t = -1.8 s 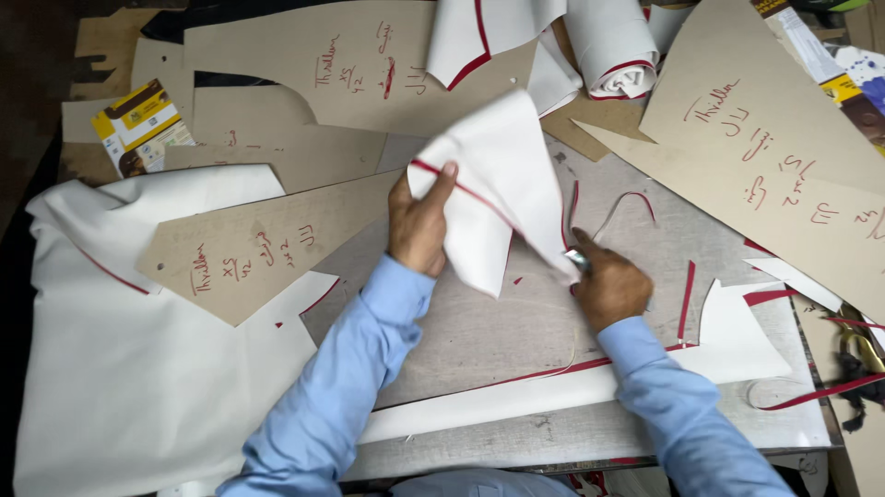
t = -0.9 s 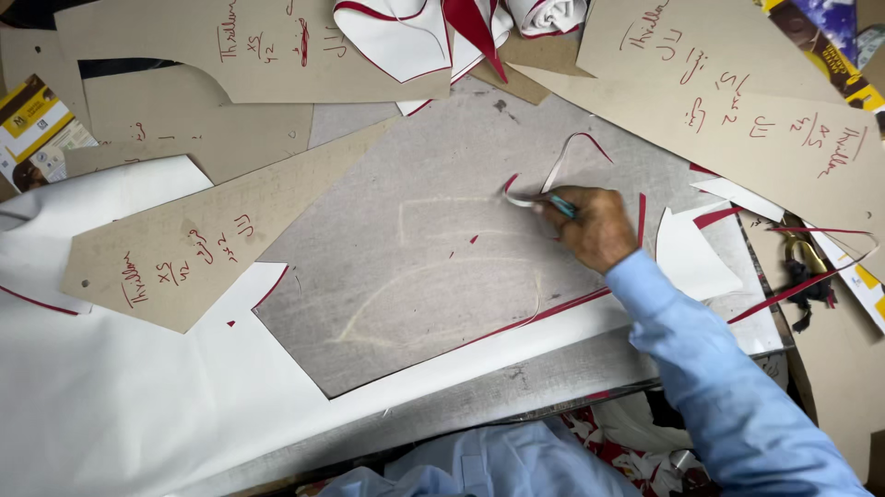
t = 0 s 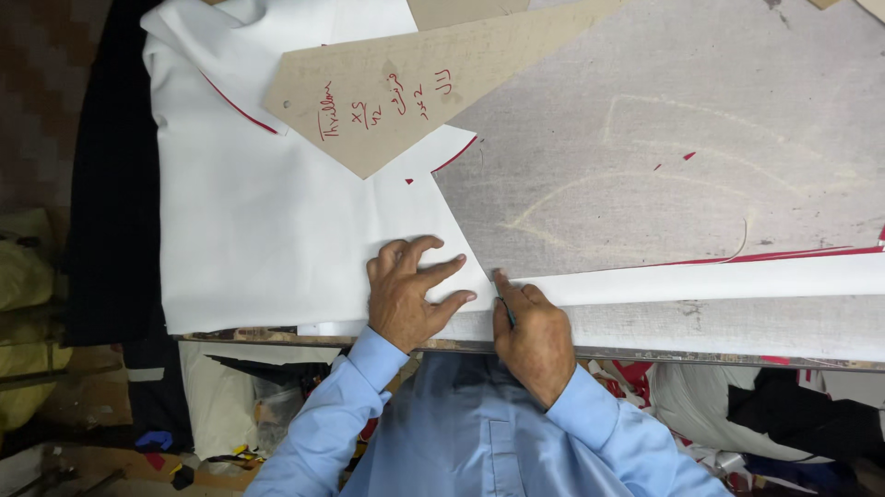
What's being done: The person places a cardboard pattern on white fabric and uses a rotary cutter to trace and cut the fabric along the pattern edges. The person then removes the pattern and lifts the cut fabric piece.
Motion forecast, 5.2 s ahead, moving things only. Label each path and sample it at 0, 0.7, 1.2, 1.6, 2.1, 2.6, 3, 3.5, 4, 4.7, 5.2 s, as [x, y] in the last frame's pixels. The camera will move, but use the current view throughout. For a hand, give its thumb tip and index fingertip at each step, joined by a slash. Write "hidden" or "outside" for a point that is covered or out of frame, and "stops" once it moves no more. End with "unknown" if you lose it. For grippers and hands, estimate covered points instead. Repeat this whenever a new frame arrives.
teal cutting knife: [507, 306] outside outside outside outside outside [737, 262] [721, 324] [829, 256] outside outside
long red and white fabric offcut: [705, 282] [732, 293] [811, 155] [807, 232] [857, 224] outside stops
large white fabric sheet with red backing: [297, 207] [297, 207] [297, 207] [297, 207] [297, 207] [297, 207] [297, 207] [297, 207] [297, 207] [311, 236] [368, 246]
kite-shaped cardboard pattern: [401, 90] [401, 90] [401, 90] [401, 90] [401, 90] [386, 88] [407, 102] [667, 185] outside hidden hidden
left hand: [472, 299]/[463, 265] [535, 328]/[550, 305] [529, 156]/[558, 145] [588, 186]/[620, 170] [682, 261]/[687, 203] [412, 111]/[353, 24] [423, 104]/[408, 48] [613, 165]/[608, 148] [476, 322]/[457, 257] [420, 340]/[440, 317] [339, 236]/[316, 181]
right hand: [503, 304]/[501, 271] outside outside outside outside outside [688, 258]/[701, 239] [675, 297]/[678, 282] outside [491, 206]/[470, 216] [608, 269]/[615, 276]

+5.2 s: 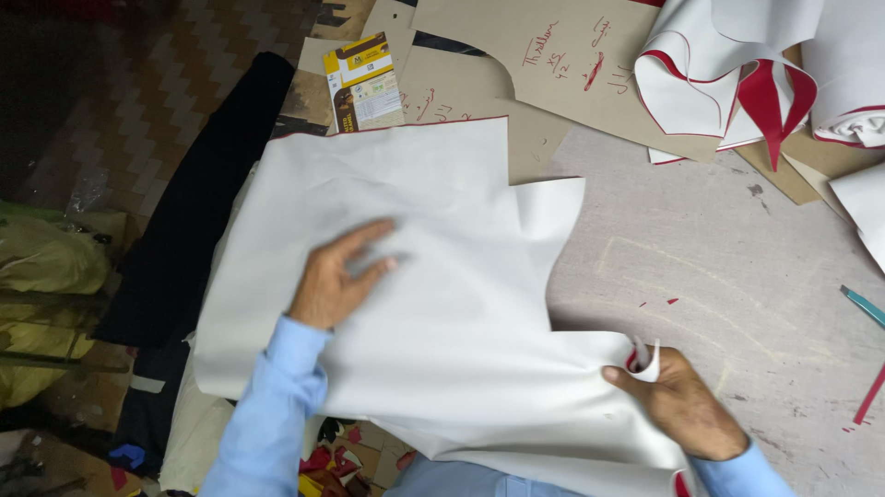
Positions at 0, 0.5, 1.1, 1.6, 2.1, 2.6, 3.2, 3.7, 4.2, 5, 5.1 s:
large white fabric sheet with red backing: [408, 297] [434, 294] [429, 301] [425, 400] outside [558, 353] [555, 350] [566, 356] [561, 356] [594, 371] [595, 369]
left hand: [397, 276]/[394, 232] [433, 175]/[419, 119] [436, 170]/[437, 136] [330, 441]/[336, 439] outside [369, 267]/[369, 246] [381, 272]/[372, 258] [382, 274]/[373, 260] [372, 278]/[362, 268] stops
right hand: [604, 370]/[609, 380] [654, 455]/[667, 432] outside outside [794, 490]/[779, 474] outside outside outside outside [785, 467]/[808, 476] [809, 458]/[837, 467]

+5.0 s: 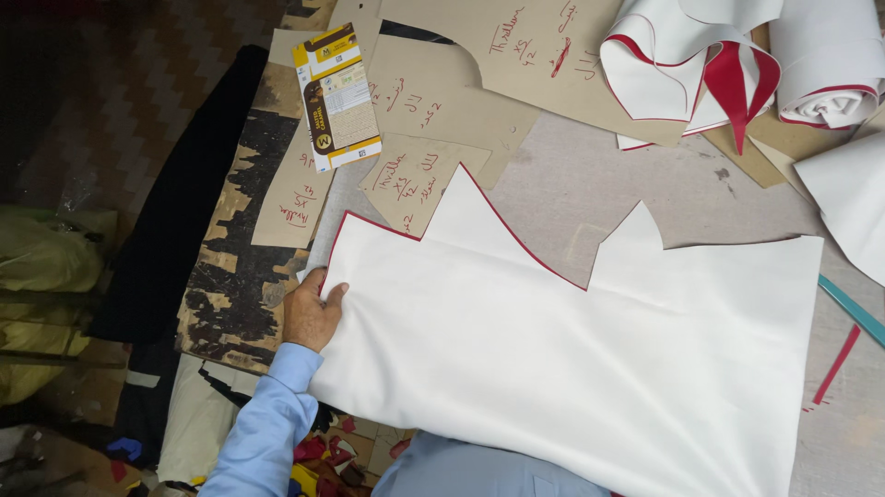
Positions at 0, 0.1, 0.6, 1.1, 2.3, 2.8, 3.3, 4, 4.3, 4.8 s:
large white fabric sheet with red backing: [567, 359] [568, 356] [560, 350] [530, 339] [536, 351] [546, 347] [524, 315] stops
large cardboard pattern with curved notch and printed back: [532, 48] [532, 48] [532, 48] [532, 48] [531, 64] [522, 108] [542, 235] [582, 364] [559, 356] [560, 354]
left hand: [344, 286]/[332, 272] [344, 283]/[330, 270] [317, 253]/[311, 256] [328, 236]/[318, 239] [459, 247]/[470, 235] [470, 259]/[489, 238] [470, 184]/[473, 151] [419, 355]/[455, 288] [415, 337]/[424, 284] [417, 336]/[417, 272]
right hand: [752, 441]/[775, 448] [775, 431]/[802, 437] [848, 291]/[852, 302] [793, 230]/[822, 234] [741, 91]/[761, 86] [810, 84]/[816, 109] outside [774, 324]/[799, 310] [760, 409]/[799, 383] [732, 494]/[801, 444]

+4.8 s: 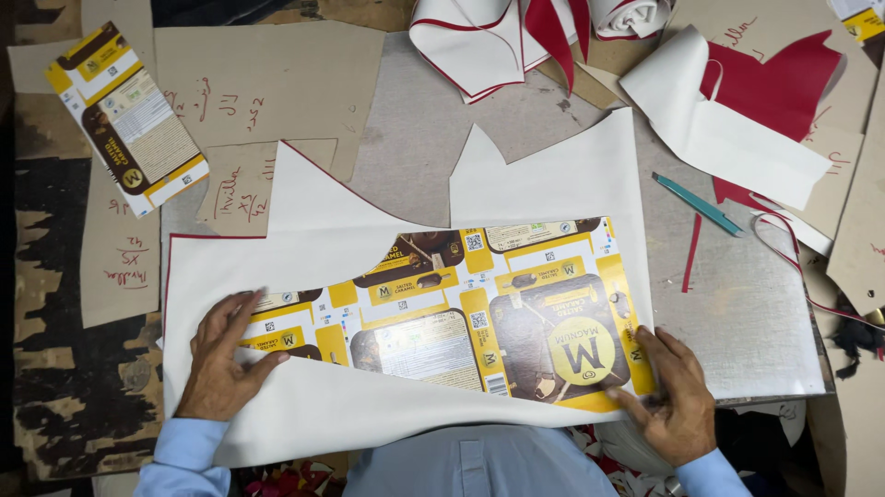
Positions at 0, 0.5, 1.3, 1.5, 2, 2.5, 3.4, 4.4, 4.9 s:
large cardboard pattern with curved notch and printed back: [456, 318] [455, 344] [451, 313] [455, 311] stops
left hand: [287, 359]/[262, 292] [237, 331]/[230, 322] [297, 364]/[285, 329] [300, 371]/[287, 336] [307, 382]/[290, 344] [306, 376]/[286, 340] stops
right hand: [607, 393]/[645, 330] [669, 309]/[666, 307] [604, 279]/[619, 237] [612, 270]/[622, 239] [623, 255]/[625, 222] [634, 258]/[626, 240] [641, 280]/[621, 250] [645, 285]/[627, 257] [643, 291]/[630, 259]

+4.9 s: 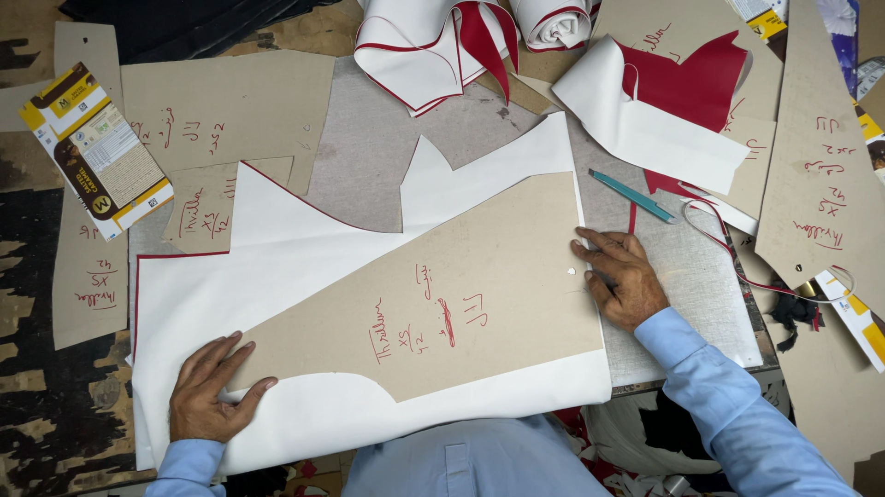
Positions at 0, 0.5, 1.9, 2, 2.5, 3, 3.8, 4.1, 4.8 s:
left hand: [273, 384]/[250, 350] [275, 383]/[252, 350] [274, 380]/[251, 348] [274, 380]/[251, 347] [272, 380]/[251, 347] [274, 382]/[252, 350] [268, 379]/[248, 346] [266, 381]/[245, 347] [561, 305]/[563, 198]
right hand: [590, 278]/[575, 249] [589, 274]/[574, 247] [588, 276]/[584, 220] [589, 277]/[585, 220] [579, 274]/[581, 225] [580, 271]/[585, 221] [568, 274]/[567, 238] [564, 276]/[566, 240] [581, 266]/[574, 239]

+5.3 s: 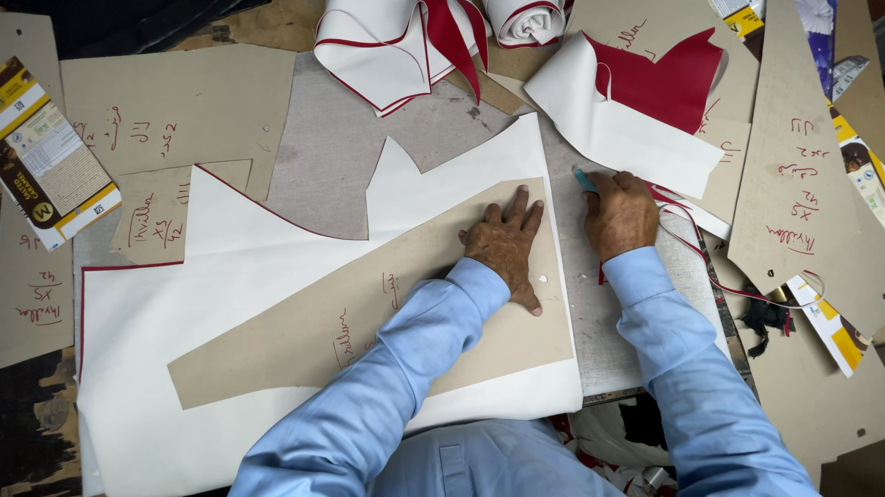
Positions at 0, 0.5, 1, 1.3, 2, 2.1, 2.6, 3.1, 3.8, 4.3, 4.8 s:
teal cutting knife: [590, 185] [581, 380] [584, 380] [586, 380] [586, 380] [585, 380] [585, 380] [585, 380] [585, 380] [586, 382] [598, 374]
right hand: [593, 197]/[596, 178] [561, 382]/[567, 342] [569, 367]/[574, 346] [569, 368]/[575, 346] [570, 369]/[576, 348] [570, 369]/[577, 347] [570, 369]/[576, 346] [571, 368]/[576, 347] [571, 369]/[575, 349] [572, 369]/[577, 349] [578, 363]/[583, 341]

